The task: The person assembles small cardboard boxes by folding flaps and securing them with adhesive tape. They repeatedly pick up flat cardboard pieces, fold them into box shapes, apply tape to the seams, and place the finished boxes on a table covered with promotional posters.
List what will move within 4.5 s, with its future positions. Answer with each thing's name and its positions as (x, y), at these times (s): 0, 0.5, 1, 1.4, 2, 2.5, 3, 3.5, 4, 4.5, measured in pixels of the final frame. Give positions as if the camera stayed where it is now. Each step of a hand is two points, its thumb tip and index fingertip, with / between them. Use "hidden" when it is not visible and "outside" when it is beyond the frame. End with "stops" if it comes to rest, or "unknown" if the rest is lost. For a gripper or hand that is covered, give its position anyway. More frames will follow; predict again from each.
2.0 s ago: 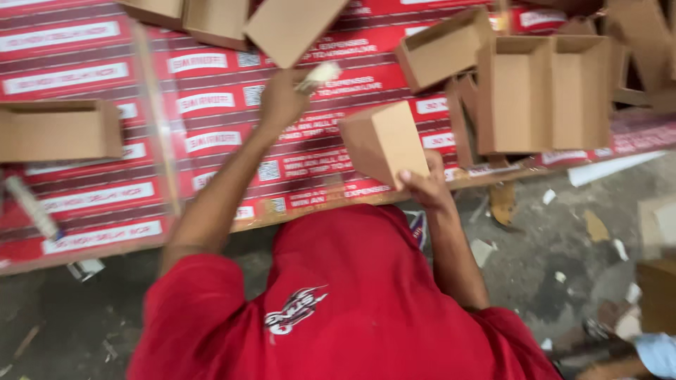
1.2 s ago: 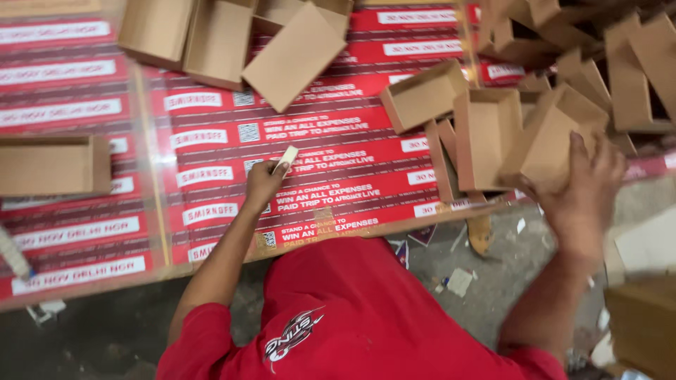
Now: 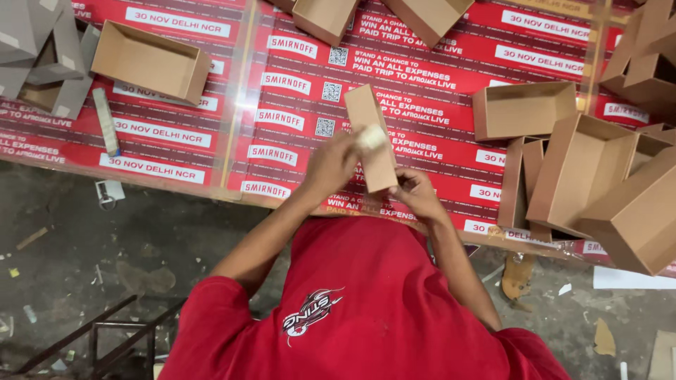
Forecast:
white flat tool with blue handle: (361, 144) (365, 106) (397, 159) (403, 196) (397, 199) (401, 119) (389, 134) (396, 163) (366, 92) (422, 138)
brown cardboard box: (371, 137) (384, 147) (395, 187) (404, 172) (400, 160) (402, 162) (388, 163) (398, 143) (418, 141) (406, 136)
left hand: (358, 149)/(361, 130) (368, 109)/(371, 92) (388, 168)/(397, 157) (391, 192)/(399, 177) (383, 198)/(403, 182) (396, 126)/(394, 124) (380, 137)/(374, 122) (388, 157)/(400, 146) (368, 97)/(365, 89) (433, 139)/(432, 132)
right hand: (388, 187)/(386, 172) (388, 188)/(382, 179) (397, 200)/(398, 181) (402, 197)/(405, 180) (391, 203)/(392, 192) (388, 199)/(390, 186) (388, 181)/(391, 166) (384, 186)/(385, 176) (463, 176)/(444, 163) (396, 177)/(443, 166)

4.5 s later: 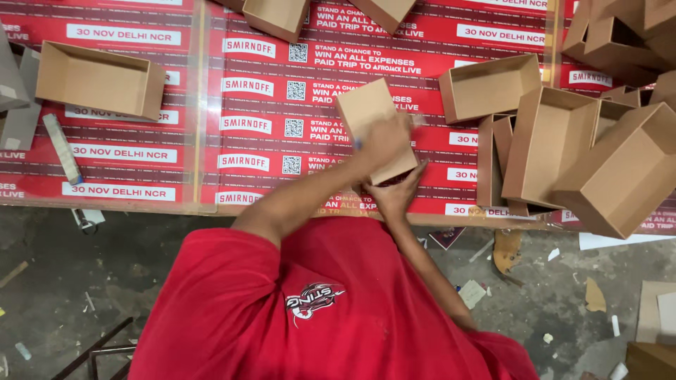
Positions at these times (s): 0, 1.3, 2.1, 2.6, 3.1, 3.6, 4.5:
white flat tool with blue handle: (393, 129) (288, 104) (321, 120) (321, 120) (321, 120) (321, 120) (328, 138)
brown cardboard box: (623, 171) (623, 171) outside outside outside stops
brown cardboard box: (376, 129) (448, 120) (657, 124) (652, 154) (618, 152) stops
brown cardboard box: (277, 17) (277, 17) (277, 17) (277, 17) outside (326, 65) (402, 152)
brown cardboard box: (384, 12) (384, 12) (384, 12) (384, 12) (384, 12) (422, 9) (423, 45)
left hand: (404, 129)/(402, 121) (339, 109)/(333, 85) (573, 170)/(583, 173) (569, 205)/(597, 193) (328, 25)/(313, 6) (373, 137)/(371, 124) (315, 154)/(317, 132)
right hand: (373, 172)/(418, 154) (473, 187)/(436, 165) (624, 222)/(652, 208) (623, 228)/(658, 214) (427, 171)/(456, 134) (386, 56)/(395, 14) (423, 122)/(426, 92)

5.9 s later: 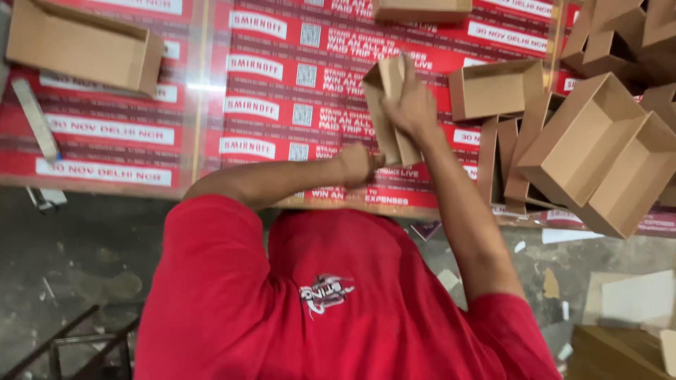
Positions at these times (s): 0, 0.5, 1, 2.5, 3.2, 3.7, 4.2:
white flat tool with blue handle: (376, 159) (355, 106) hidden (348, 43) (366, 150) (362, 90) (341, 36)
brown cardboard box: (393, 111) (372, 86) (370, 105) (371, 103) (374, 111) (378, 128) (387, 133)
left hand: (370, 152)/(374, 137) (343, 122)/(347, 106) (341, 112)/(337, 108) (343, 55)/(356, 42) (353, 149)/(365, 136) (352, 105)/(368, 86) (357, 63)/(358, 57)
right hand: (385, 93)/(404, 43) (375, 116)/(401, 87) (382, 153)/(396, 127) (371, 152)/(370, 145) (360, 162)/(363, 144) (359, 166)/(363, 145) (371, 159)/(370, 142)

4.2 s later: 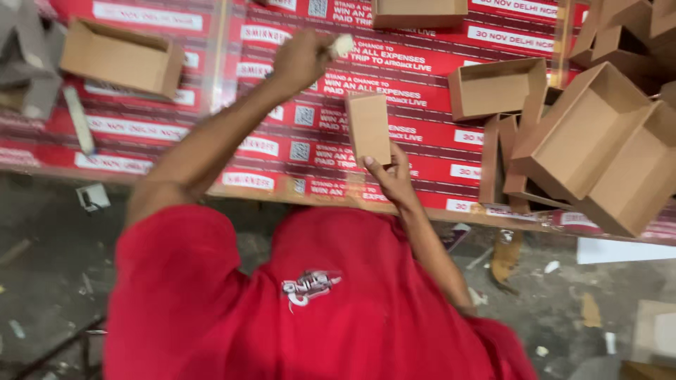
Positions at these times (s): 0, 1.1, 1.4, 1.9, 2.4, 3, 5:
white flat tool with blue handle: (333, 49) (377, 173) (352, 135) (373, 145) (381, 81) (371, 168) (351, 92)
brown cardboard box: (369, 130) (388, 126) (371, 109) (387, 130) (379, 129) (369, 130) (658, 160)
brown cardboard box: hidden hidden hidden hidden (320, 35) (320, 35) (338, 32)
left hand: (350, 71)/(352, 66) (366, 177)/(374, 164) (342, 142)/(355, 126) (366, 151)/(380, 135) (373, 91)/(385, 76) (366, 169)/(378, 153) (360, 99)/(350, 78)
right hand: (372, 161)/(373, 145) (375, 180)/(382, 158) (370, 144)/(372, 123) (368, 166)/(377, 142) (365, 157)/(369, 139) (362, 183)/(364, 172) (572, 84)/(606, 81)

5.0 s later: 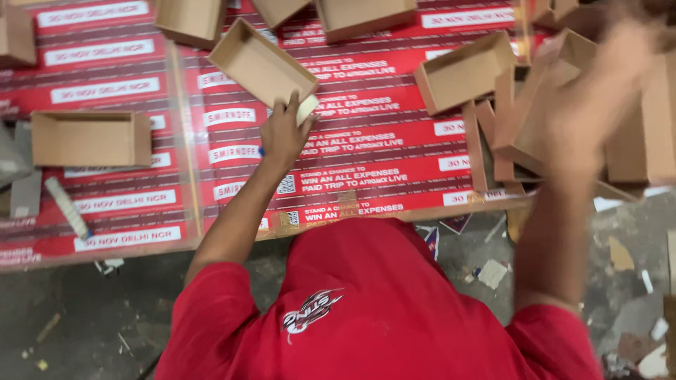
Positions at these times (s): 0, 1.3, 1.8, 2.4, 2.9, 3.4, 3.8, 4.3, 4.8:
white flat tool with blue handle: (300, 114) (224, 75) (286, 149) (307, 168) (312, 152) (272, 52) (336, 153) (324, 151) (270, 54)
brown cardboard box: (263, 65) (292, 139) (284, 142) (300, 139) (314, 129) (318, 131) (336, 156) (320, 146) (337, 136)
left hand: (311, 119)/(296, 100) (229, 79)/(229, 76) (273, 147)/(272, 135) (304, 174)/(307, 153) (305, 156)/(305, 150) (279, 65)/(282, 67) (323, 166)/(333, 143) (312, 157)/(315, 145) (279, 63)/(272, 57)
right hand: (502, 69)/(533, 60) (320, 186)/(318, 161) (310, 177)/(301, 153) (317, 166)/(316, 151) (329, 182)/(328, 168) (341, 184)/(341, 169) (347, 185)/(348, 165) (341, 194)/(339, 177) (370, 176)/(364, 161)

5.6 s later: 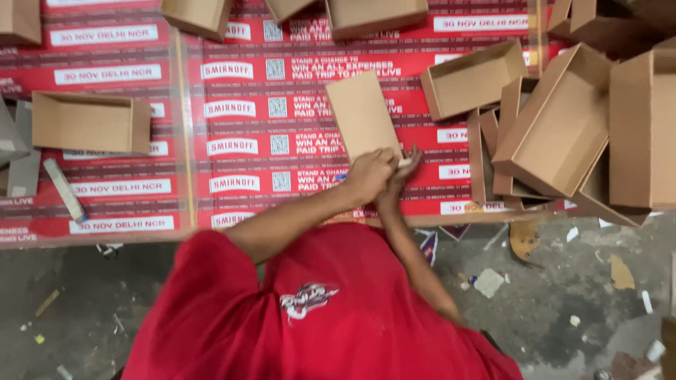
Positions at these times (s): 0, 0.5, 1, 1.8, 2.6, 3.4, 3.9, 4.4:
white flat tool with blue handle: (393, 165) (354, 77) (323, 192) (512, 209) (589, 179) (348, 162) (276, 154) (300, 133)
brown cardboard box: (644, 129) (644, 129) (644, 129) (644, 129) outside hidden hidden hidden
brown cardboard box: (363, 119) (375, 127) (370, 125) (536, 92) (576, 101) (666, 135) stops
brown cardboard box: hidden hidden hidden hidden (358, 105) (325, 109) (308, 104) (299, 111)
left hand: (392, 171)/(392, 162) (357, 80)/(366, 76) (324, 200)/(329, 187) (535, 236)/(560, 212) (608, 215)/(623, 192) (351, 155)/(346, 139) (277, 148)/(271, 134) (301, 141)/(305, 130)
right hand: (367, 165)/(421, 150) (359, 172)/(405, 148) (362, 183)/(406, 156) (642, 216)/(560, 173) outside (361, 119)/(370, 88) (369, 101)/(362, 75) (356, 157)/(355, 134)

